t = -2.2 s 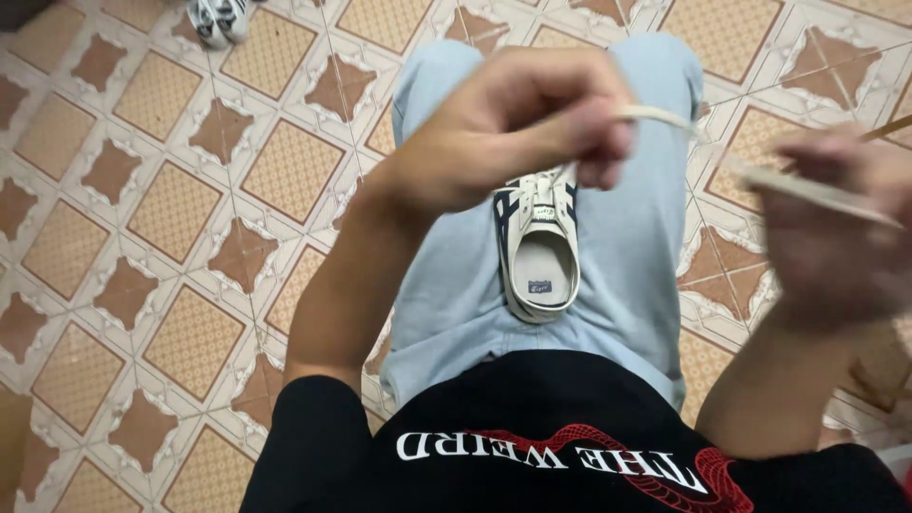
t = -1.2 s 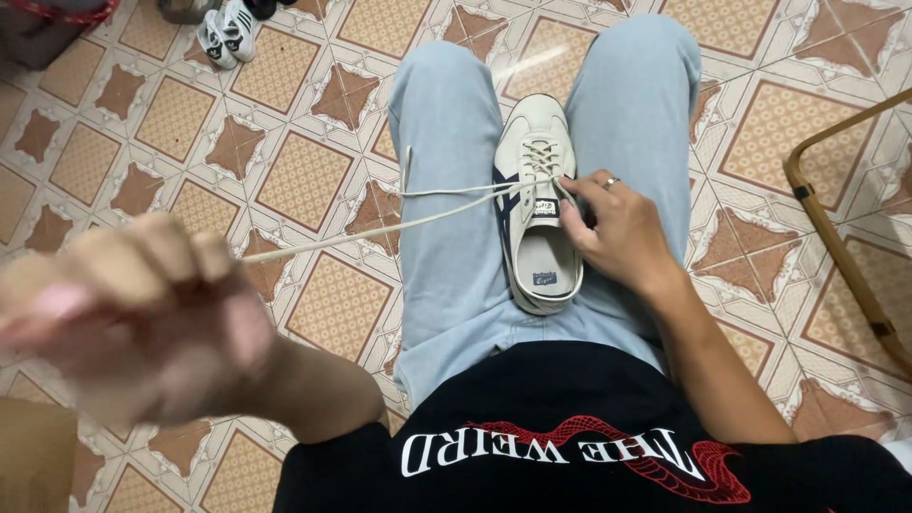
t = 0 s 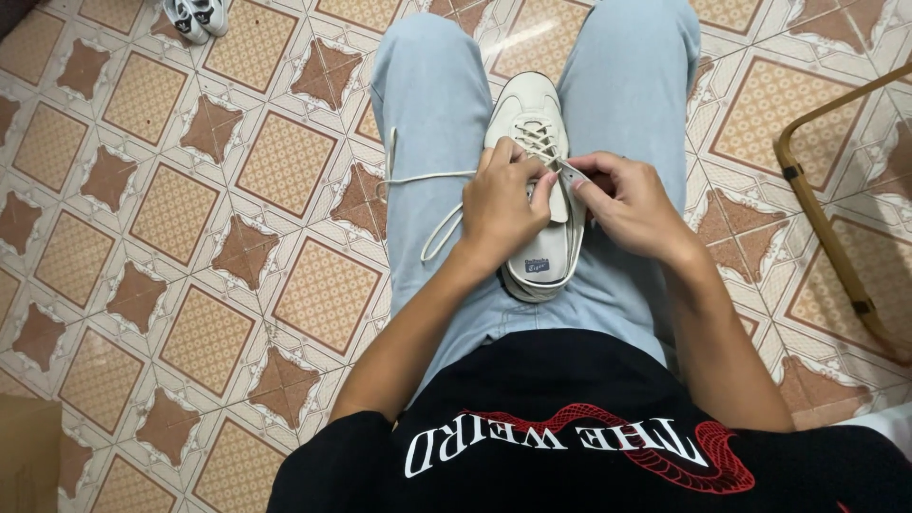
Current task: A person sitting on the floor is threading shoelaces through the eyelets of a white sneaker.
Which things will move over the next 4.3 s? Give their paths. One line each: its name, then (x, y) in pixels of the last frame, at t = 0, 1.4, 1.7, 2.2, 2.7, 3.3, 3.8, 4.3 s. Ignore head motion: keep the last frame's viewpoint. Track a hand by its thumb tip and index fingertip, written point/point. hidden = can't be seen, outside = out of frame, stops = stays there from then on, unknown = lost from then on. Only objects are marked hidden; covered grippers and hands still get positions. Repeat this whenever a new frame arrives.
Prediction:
white sneaker with navy stripes: (547, 188) (526, 193) (513, 192) (507, 191) (504, 189) (523, 187) (530, 186) (529, 178)
white shoelace: (536, 148) (544, 152) (541, 156) (533, 154) (529, 155) (570, 155) (551, 149) (532, 144)
left hand: (548, 179)/(543, 185) (537, 159)/(531, 178) (508, 149)/(504, 172) (500, 151)/(498, 171) (486, 139)/(494, 166) (552, 132)/(541, 147) (550, 149)/(541, 149) (487, 179)/(483, 171)
right hand: (583, 183)/(570, 168) (631, 160)/(634, 161) (741, 150)/(733, 162) (621, 158)/(610, 144) (588, 149)/(593, 164) (825, 83)/(808, 84) unknown

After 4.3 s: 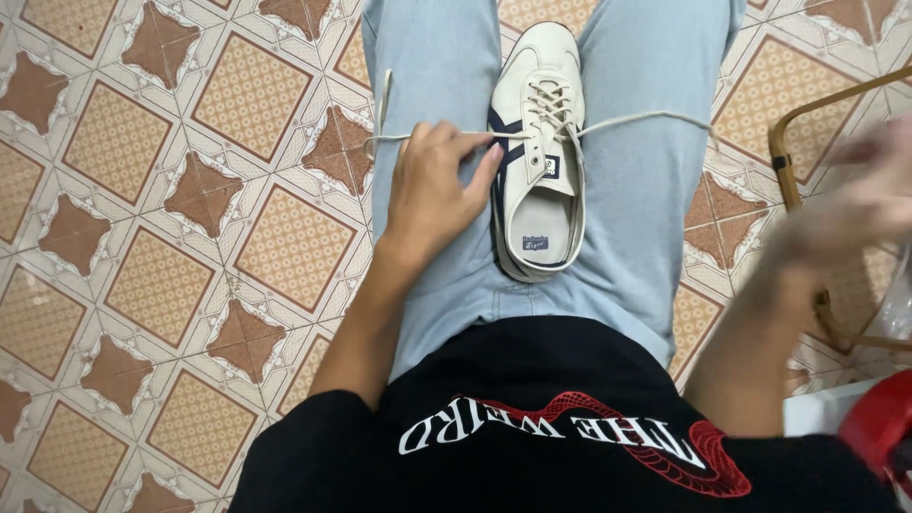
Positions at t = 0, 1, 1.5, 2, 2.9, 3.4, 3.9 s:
white shoelace: (547, 117) (535, 117) (537, 121) (536, 119) (571, 113) stops
left hand: (495, 150)/(490, 141) (519, 133)/(513, 135) (499, 141)/(497, 151) (495, 136)/(492, 151) (570, 158)/(573, 149) (556, 116)/(571, 119) (544, 108)/(561, 106)

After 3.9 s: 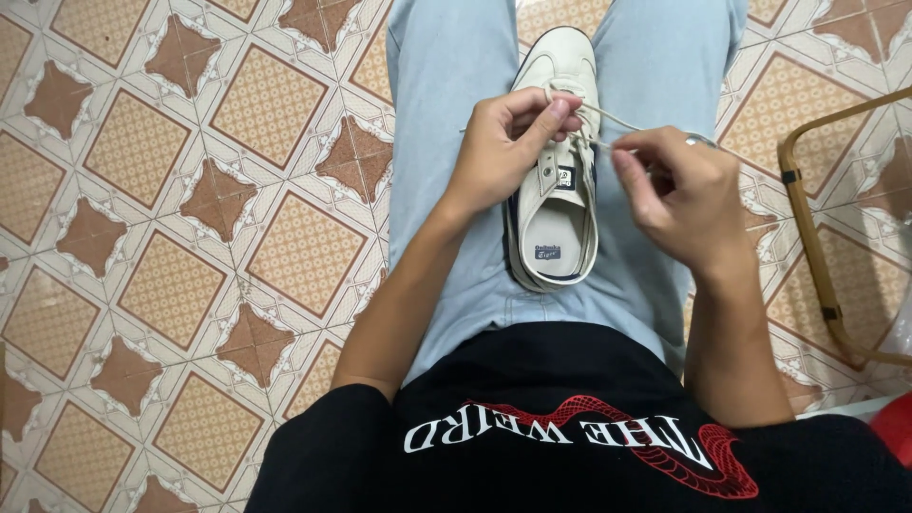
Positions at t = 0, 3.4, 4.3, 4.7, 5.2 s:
white shoelace: (584, 114) (558, 122) stops
left hand: (563, 109)/(579, 107) (520, 161)/(519, 167) (521, 159)/(523, 147) (521, 151)/(531, 142) (515, 131)/(520, 124)
right hand: (623, 152)/(623, 147) (863, 142)/(821, 126) (552, 150)/(556, 148) stops

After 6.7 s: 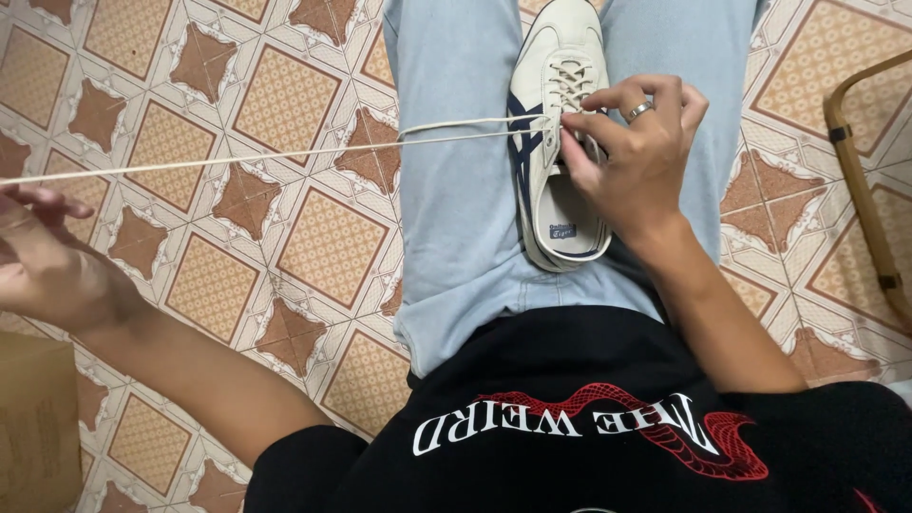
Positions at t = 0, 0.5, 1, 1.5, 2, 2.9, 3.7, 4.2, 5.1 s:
white sneaker with navy stripes: (556, 137) (561, 135) (566, 139) (565, 141) (564, 141) (569, 147) (571, 144) (567, 144) (565, 158)
white shoelace: (492, 131) (555, 109) (566, 106) (566, 109) (536, 124) (534, 143) (575, 110) stops
left hand: outside/(17, 187) (200, 199)/(180, 170) (535, 127)/(523, 116) (537, 124)/(527, 128) (296, 146)/(306, 175) outside (586, 143)/(589, 143) (581, 145)/(581, 151) (582, 138)/(567, 157)
right hand: (564, 121)/(565, 117) (577, 154)/(596, 122) (583, 156)/(596, 131) (587, 156)/(597, 137) (599, 155)/(600, 136) (608, 156)/(601, 139) (619, 145)/(615, 146) (615, 144)/(614, 148) (621, 140)/(622, 137)

